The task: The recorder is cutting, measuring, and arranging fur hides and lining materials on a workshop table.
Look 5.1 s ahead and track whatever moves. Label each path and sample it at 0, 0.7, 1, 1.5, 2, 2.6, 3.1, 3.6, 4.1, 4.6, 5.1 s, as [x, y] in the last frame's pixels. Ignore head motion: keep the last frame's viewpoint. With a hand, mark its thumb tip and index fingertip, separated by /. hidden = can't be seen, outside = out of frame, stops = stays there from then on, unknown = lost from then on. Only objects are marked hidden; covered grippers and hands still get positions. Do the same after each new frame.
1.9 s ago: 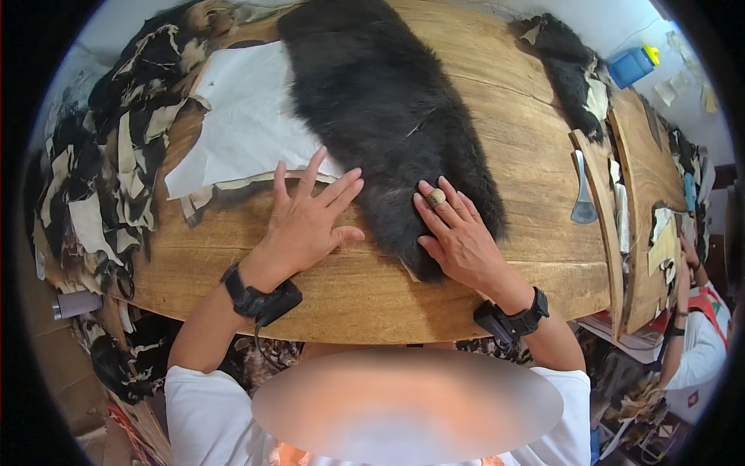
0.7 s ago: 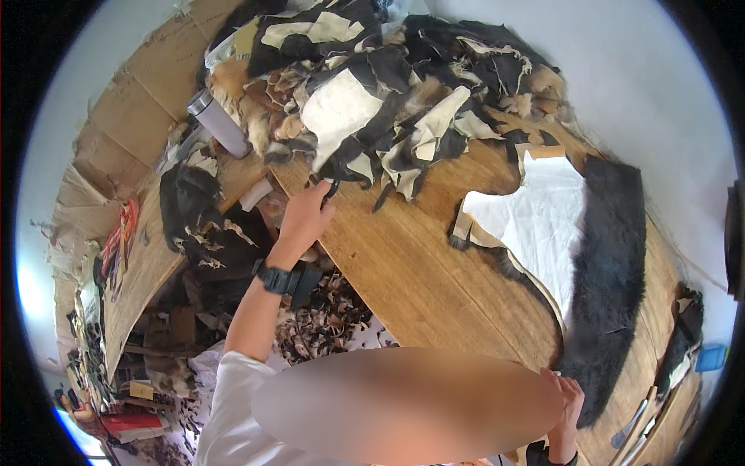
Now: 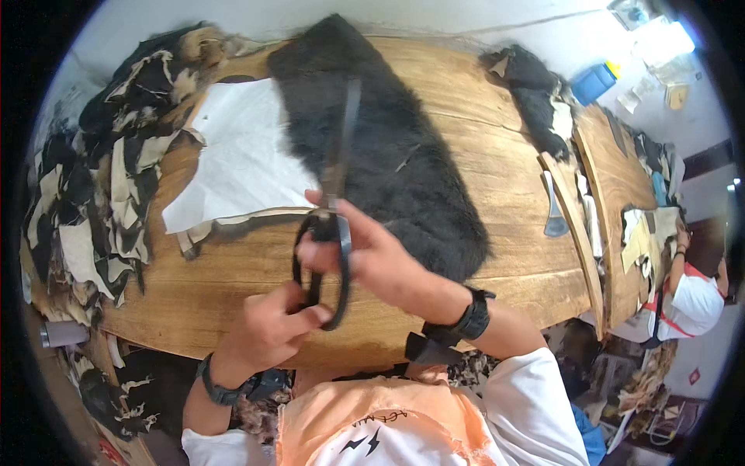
large black-handled scissors: [329, 216] [451, 199] [430, 193] [416, 190] [406, 183] [408, 178] [470, 185] [461, 206] [461, 206] [446, 199] [443, 203]
trimmed black fur panel with cream backing: [390, 151] [390, 151] [390, 151] [369, 161] [370, 147] [363, 140] [363, 155] [366, 155] [366, 151] stops
left hand: [299, 319]/[322, 309] [364, 246]/[351, 250] [367, 236]/[357, 226] [362, 240]/[355, 195] [363, 221]/[351, 177] [358, 226]/[364, 198] [351, 220]/[356, 204] [354, 213]/[355, 204] [354, 209]/[357, 205] [357, 212]/[361, 205] [356, 216]/[361, 205]
right hand: [312, 260]/[312, 201] [446, 234]/[449, 200] [434, 231]/[431, 183] [419, 233]/[422, 164] [403, 231]/[417, 162] [399, 219]/[416, 168] [462, 223]/[477, 196] [470, 232]/[475, 201] [467, 232]/[476, 203] [456, 224]/[465, 195] [458, 227]/[462, 197]

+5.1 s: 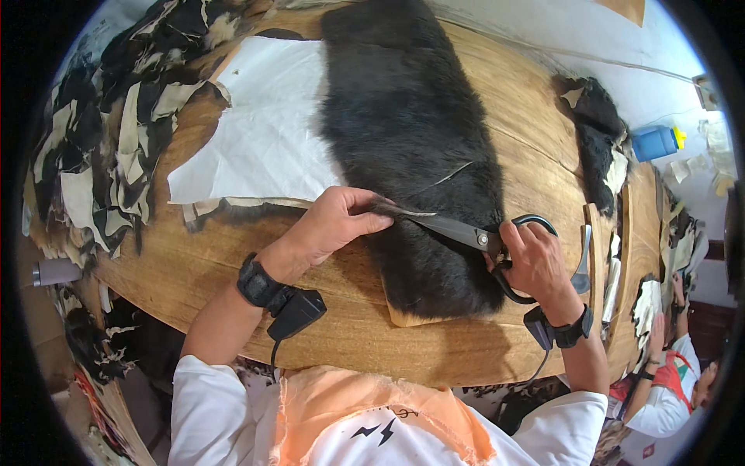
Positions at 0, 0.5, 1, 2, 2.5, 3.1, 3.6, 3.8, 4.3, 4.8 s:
large black-handled scissors: [485, 241] [470, 230] [466, 229] [487, 310] [509, 293] [152, 288] [134, 245] stops
trimmed black fur panel with cream backing: [407, 151] [410, 153] [408, 152] [411, 147] [411, 147] [411, 147] [411, 147] [411, 147] [411, 133] [502, 147]
left hand: [387, 224]/[394, 211] [382, 228]/[389, 213] [385, 222]/[391, 210] [366, 227]/[373, 215] [245, 277]/[254, 263] [147, 323]/[158, 326] [141, 270]/[149, 278] [177, 235]/[185, 242] [280, 195]/[289, 160] [284, 207]/[291, 165]
right hand: [489, 260]/[503, 231] [479, 245]/[492, 214] [483, 245]/[488, 217] [485, 318]/[505, 303] [492, 294]/[520, 273] [197, 286]/[184, 260] [176, 254]/[177, 241] [297, 259]/[298, 248] [412, 222]/[415, 211] [561, 195]/[554, 197]

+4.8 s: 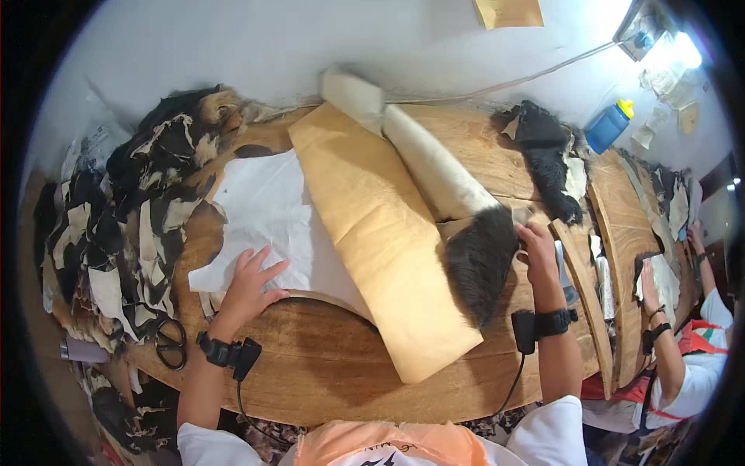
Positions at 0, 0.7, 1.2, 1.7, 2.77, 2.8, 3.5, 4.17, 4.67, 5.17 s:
trimmed black fur panel with cream backing: [454, 204] [452, 203] [378, 257] stops
white and tan paper pattern: [338, 233] [338, 233] [334, 228] [370, 209] [384, 167] [383, 167] [356, 148] [362, 142] [303, 124] [334, 117]
left hand: [284, 298]/[283, 264] [277, 295]/[279, 269] [286, 291]/[289, 269] [271, 284]/[276, 277] [373, 184]/[373, 184] [369, 181]/[367, 182] [267, 131]/[263, 120] [363, 203]/[356, 173] [330, 130]/[329, 90] [263, 142]/[269, 114]
right hand: [519, 226]/[514, 229] [522, 257]/[521, 249] [469, 319]/[471, 293] [532, 306]/[524, 307] [534, 214]/[521, 242] [535, 212]/[522, 239] [525, 120]/[512, 134] [422, 192]/[404, 162] [427, 143]/[415, 111] [445, 118]/[418, 92]

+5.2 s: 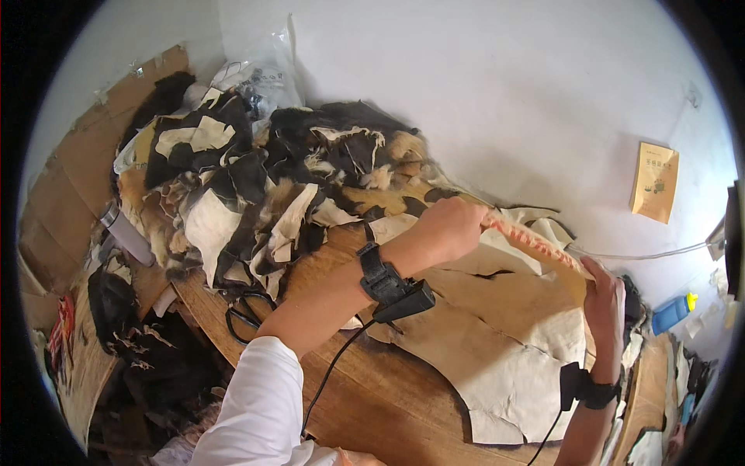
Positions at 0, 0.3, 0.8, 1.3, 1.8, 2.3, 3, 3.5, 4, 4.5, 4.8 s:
trimmed black fur panel with cream backing: [489, 320] [489, 320] [489, 320] [489, 320] [522, 341] [548, 375] [467, 320] [467, 323] [463, 317] stops
white and tan paper pattern: [530, 242] [521, 226] [305, 93] [251, 103] stops
left hand: [477, 228]/[487, 207] [528, 267]/[515, 236] [264, 112]/[259, 83] [359, 313]/[381, 288] [359, 300]/[375, 294] [318, 319]/[333, 313] [352, 278]/[354, 276] [345, 272]/[347, 271] [341, 262]/[346, 257] [352, 324]/[346, 331] [357, 295]/[354, 291]
right hand: [594, 284]/[588, 258] [496, 309]/[499, 271] [552, 377]/[556, 366] [562, 447]/[574, 438] [562, 432]/[577, 421] [634, 458]/[636, 444] [556, 324]/[561, 306] [545, 324]/[547, 315] [552, 309]/[555, 305] [470, 365]/[472, 332] [455, 372]/[457, 343]

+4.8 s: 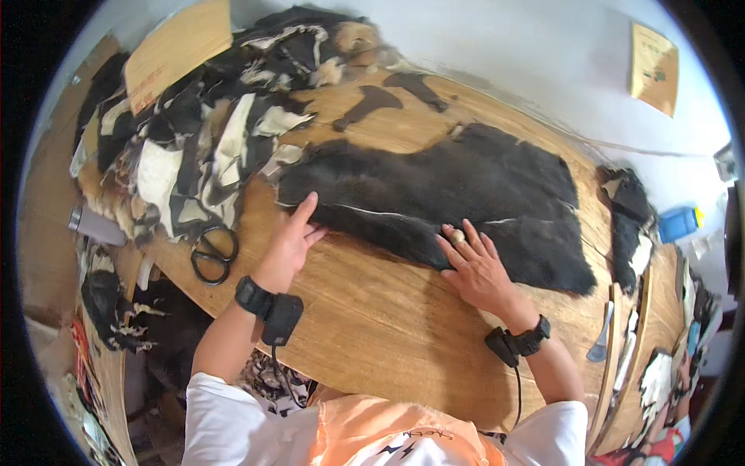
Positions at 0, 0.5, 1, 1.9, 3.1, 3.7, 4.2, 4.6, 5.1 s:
trimmed black fur panel with cream backing: [436, 204] [522, 218] [487, 206] [247, 131] [152, 85] stops
large ragged black fur hide: [107, 303] [107, 303] [107, 303] [107, 303] [118, 291] [91, 309] [240, 215] [522, 268] [524, 250]
left hand: [313, 200]/[313, 196] [501, 224]/[490, 208] [440, 210]/[430, 208] [156, 186]/[144, 177] [110, 304]/[114, 308] [81, 318]/[80, 323] [171, 241]/[165, 226] [492, 320]/[495, 301] [359, 156]/[357, 152]
right hand: [444, 273]/[440, 238] [535, 292]/[533, 279] [564, 246]/[561, 249] [314, 135]/[329, 110] [281, 120]/[283, 115] [313, 145]/[316, 139] [520, 255]/[519, 236] [598, 325]/[598, 313] [505, 344]/[545, 289]

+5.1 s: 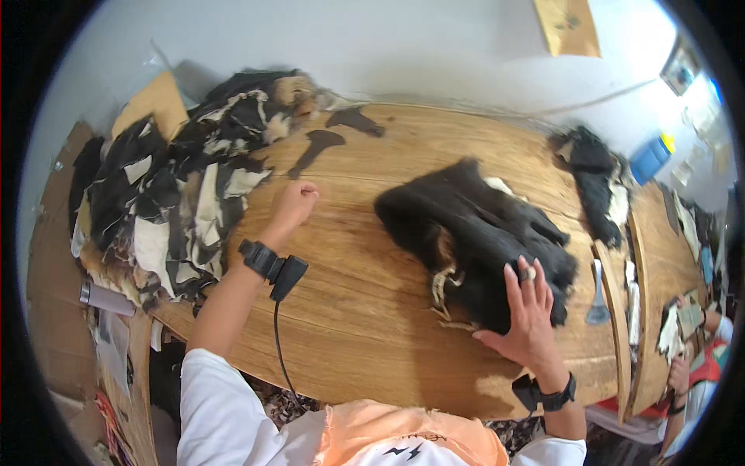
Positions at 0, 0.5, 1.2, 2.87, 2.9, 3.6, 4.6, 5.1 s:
large ragged black fur hide: [483, 239] [488, 243] [416, 187] [416, 187] [416, 187] [433, 185] [408, 247] [392, 263]
dark axe-shaped scraper: [318, 146] [319, 145] [466, 152] hidden hidden [505, 141] stops
left hand: [317, 195]/[316, 192] [303, 176]/[293, 170] [434, 162]/[429, 154] [284, 183]/[285, 180] [288, 174]/[288, 170] [281, 156]/[291, 150] [299, 287]/[319, 260] [306, 301]/[317, 307]
right hand: [490, 332]/[511, 269] [534, 315]/[525, 291] [530, 312]/[526, 295] [550, 220]/[542, 194] [542, 209]/[537, 187] [535, 174]/[535, 160] [500, 352]/[498, 323] [519, 344]/[505, 339]

